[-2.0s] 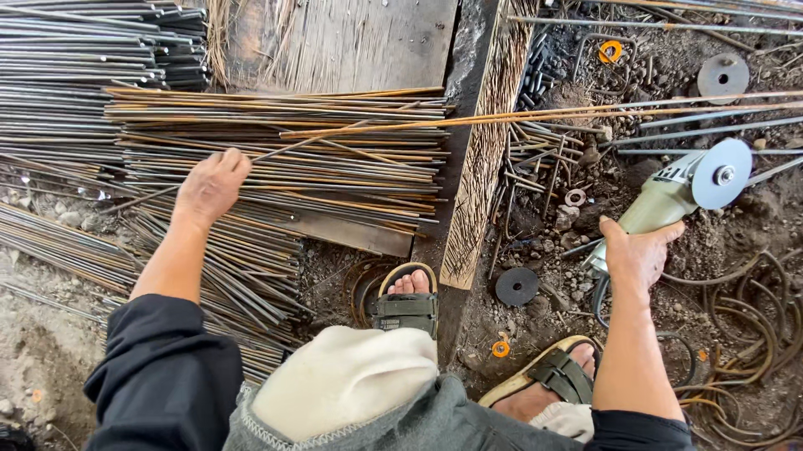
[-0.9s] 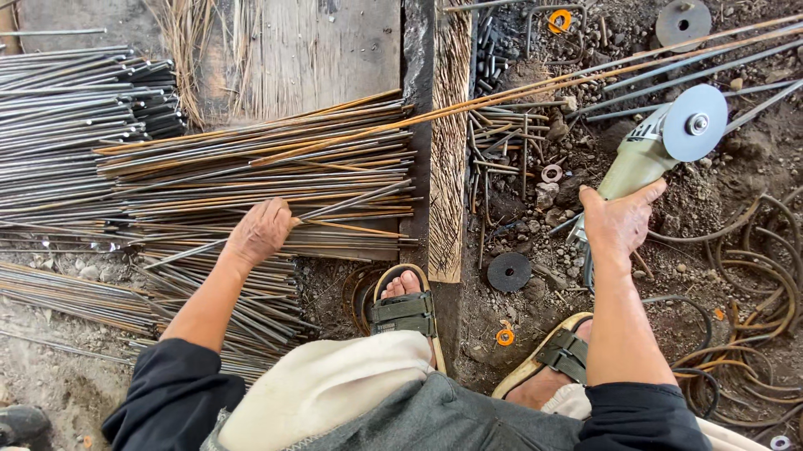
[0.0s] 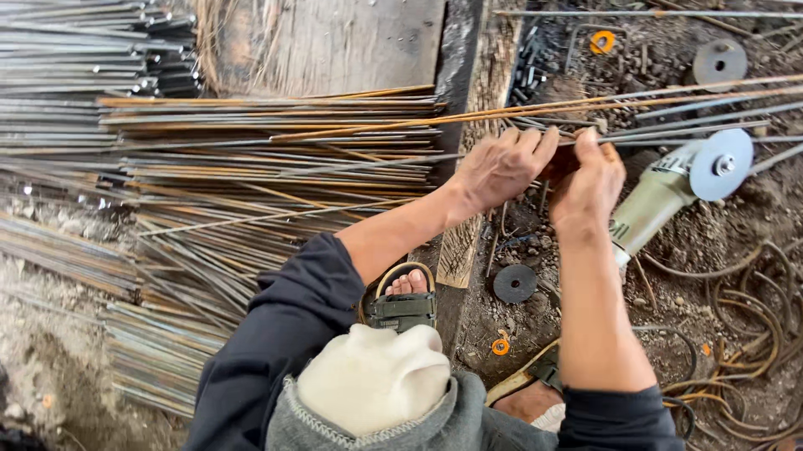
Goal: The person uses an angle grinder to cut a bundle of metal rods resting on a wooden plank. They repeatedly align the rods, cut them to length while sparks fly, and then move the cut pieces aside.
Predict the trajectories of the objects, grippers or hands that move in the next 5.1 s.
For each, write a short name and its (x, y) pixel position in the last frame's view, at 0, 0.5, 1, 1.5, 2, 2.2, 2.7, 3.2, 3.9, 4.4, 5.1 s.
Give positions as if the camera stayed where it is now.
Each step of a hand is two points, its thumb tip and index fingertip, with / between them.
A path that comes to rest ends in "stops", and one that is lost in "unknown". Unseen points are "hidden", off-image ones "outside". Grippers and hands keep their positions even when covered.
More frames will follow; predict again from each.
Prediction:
angle grinder: (665, 194) (665, 194) (665, 194) (665, 194) (665, 201) (666, 204) (665, 202) (663, 206) (713, 180) (571, 174) (490, 177)
bundle of long metal rods: (533, 110) (520, 116) (520, 119) (551, 120) (500, 130) (502, 129) (481, 127) (476, 135) (500, 136) (500, 136) (524, 131)
left hand: (540, 150)/(547, 138) (444, 113)/(445, 114) (457, 125)/(436, 131) (416, 142)/(399, 142) (309, 155)/(286, 158) (303, 162)/(279, 161) (286, 164)/(263, 166) (293, 169)/(272, 167) (562, 281)/(559, 256) (515, 260)/(501, 291) (394, 154)/(361, 154)
right hand: (596, 134)/(586, 139) (557, 96)/(548, 109) (539, 100)/(533, 115) (679, 170)/(683, 185) (613, 209)/(675, 227) (596, 217)/(672, 236) (599, 220)/(670, 235) (599, 231)/(667, 235) (652, 203)/(682, 181) (519, 209)/(578, 182) (470, 229)/(510, 182)

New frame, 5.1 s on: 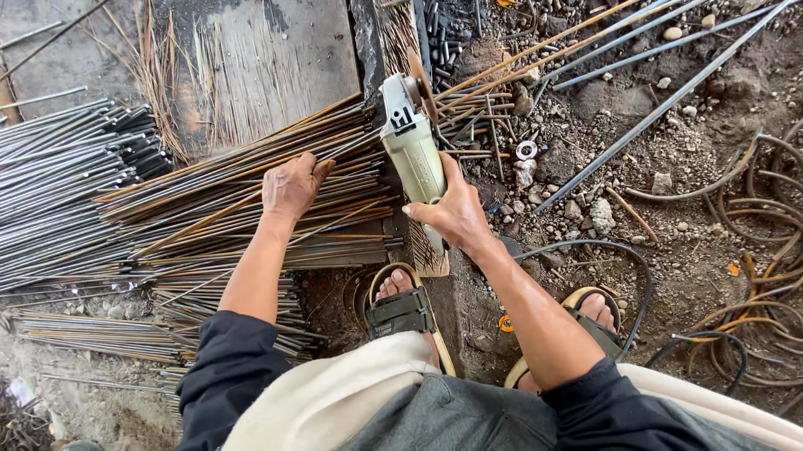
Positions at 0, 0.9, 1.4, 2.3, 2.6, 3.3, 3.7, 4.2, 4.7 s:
bundle of long metal rods: (445, 100) (444, 103) (444, 102) (450, 104) (451, 104) (453, 105) (444, 108) (411, 120) (424, 112)

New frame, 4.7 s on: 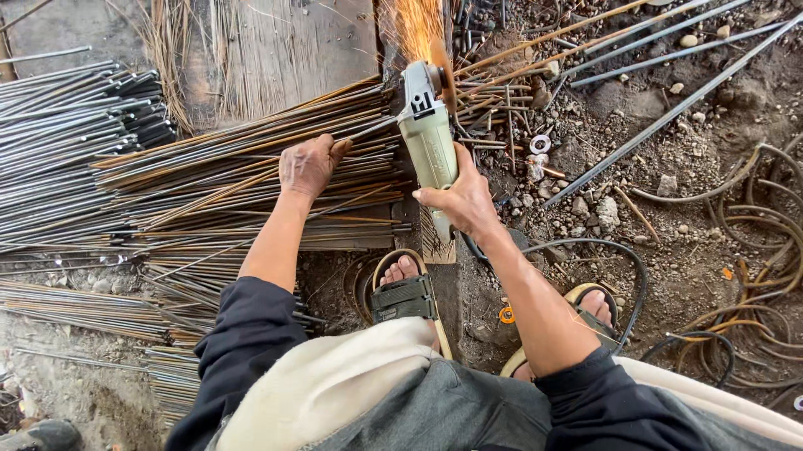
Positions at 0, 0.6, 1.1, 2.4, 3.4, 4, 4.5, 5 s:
angle grinder: (429, 142) (430, 146) (429, 143) (441, 154) (541, 103) (570, 110) (643, 117) (657, 121)
bundle of long metal rods: (470, 83) (470, 89) (468, 87) (572, 20) (572, 20) (572, 20) (588, 15) (586, 26)
left hand: (350, 145)/(327, 153) (349, 145)/(327, 154) (350, 146)/(328, 154) (337, 151)/(316, 160) (345, 176)/(324, 166) (511, 222)/(494, 191) (519, 56)/(528, 34) (551, 57)/(539, 74)
right hand: (414, 195)/(449, 143) (420, 197)/(450, 146) (416, 194)/(447, 143) (419, 210)/(456, 155) (495, 149)/(532, 119) (516, 136)/(556, 119) (578, 156)/(639, 131) (594, 155)/(667, 140)

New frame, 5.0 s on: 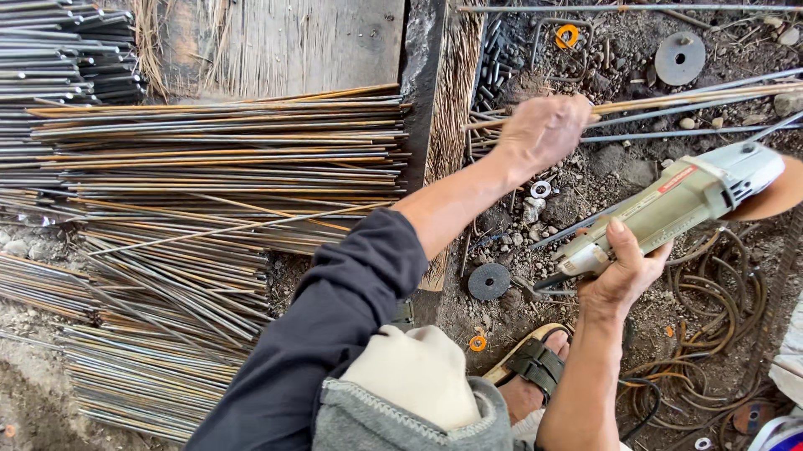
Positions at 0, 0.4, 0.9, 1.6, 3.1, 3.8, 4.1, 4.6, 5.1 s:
angle grinder: (671, 207) (688, 183) (660, 196) (606, 177) (579, 204) (583, 171) (553, 195) (486, 195) (461, 215)
bundle of long metal rods: (634, 105) (509, 158) (414, 173) (413, 171) (387, 172) (425, 166) (467, 163) (536, 151) (509, 154)
left hand: (580, 114)/(564, 126) (361, 166)/(349, 181) (210, 195)/(192, 199) (262, 141)/(246, 132) (350, 154)/(372, 152) (346, 176)/(344, 178) (364, 174)/(342, 175) (375, 162)/(346, 164) (345, 175)/(324, 177)
right hand: (613, 228)/(669, 221) (634, 209)/(691, 184) (621, 225)/(671, 185) (557, 218)/(604, 178) (554, 220)/(594, 184) (534, 210)/(576, 177) (502, 236)/(546, 196) (466, 256)/(506, 200) (457, 277)/(490, 209)

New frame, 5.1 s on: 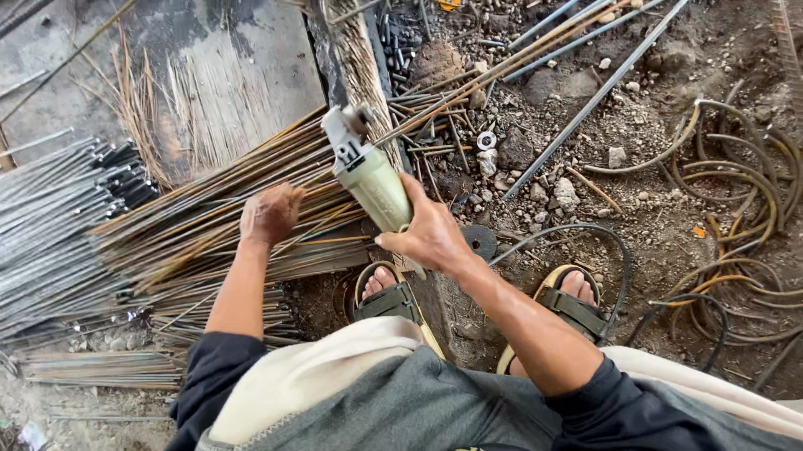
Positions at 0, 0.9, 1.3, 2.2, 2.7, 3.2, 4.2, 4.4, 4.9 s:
bundle of long metal rods: (420, 118) (402, 128) (394, 133) (390, 132) (388, 133) (384, 140) (389, 128) stops
right hand: (386, 239)/(405, 170) (373, 233)/(399, 178) stops

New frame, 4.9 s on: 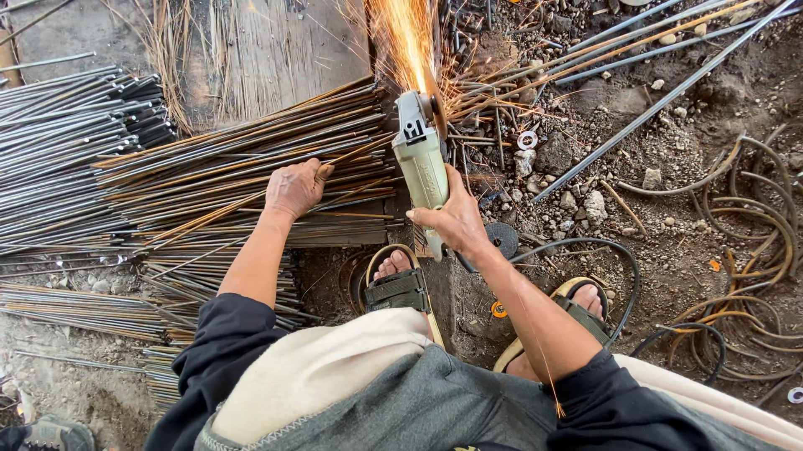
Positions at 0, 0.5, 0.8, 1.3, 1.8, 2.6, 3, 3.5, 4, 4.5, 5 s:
angle grinder: (420, 165) (420, 165) (419, 164) (420, 164) (425, 173) (529, 107) (635, 96) (729, 123) (705, 90) (576, 121) (577, 140)
bundle of long metal rods: (464, 106) (460, 107) (456, 108) (455, 105) (593, 9) (593, 9) (593, 9) (601, 2) (461, 19) (346, 110) (378, 108)
bunch of short cut rods: hidden hidden hidden hidden (271, 188) (247, 161) (243, 171) stops
short rusty metal rod: hidden hidden hidden hidden hidden hidden (452, 43) (445, 58) (297, 115) hidden hidden
left hand: (329, 167)/(314, 178) (330, 167)/(315, 177) (330, 167)/(315, 177) (332, 167)/(316, 175) (319, 168)/(305, 176) (286, 140)/(269, 143) (471, 45)/(458, 53) (524, 51)/(525, 65) (359, 104)/(362, 108) (364, 141)/(375, 131) (401, 101)/(428, 91)
right hand: (406, 216)/(440, 166) (406, 216)/(440, 166) (405, 212)/(438, 163) (404, 211)/(439, 162) (406, 221)/(447, 171) (485, 154)/(532, 117) (579, 134)/(619, 112) (649, 157)/(698, 140) (650, 125)/(725, 97) (566, 117)/(603, 85) (577, 126)/(606, 98)

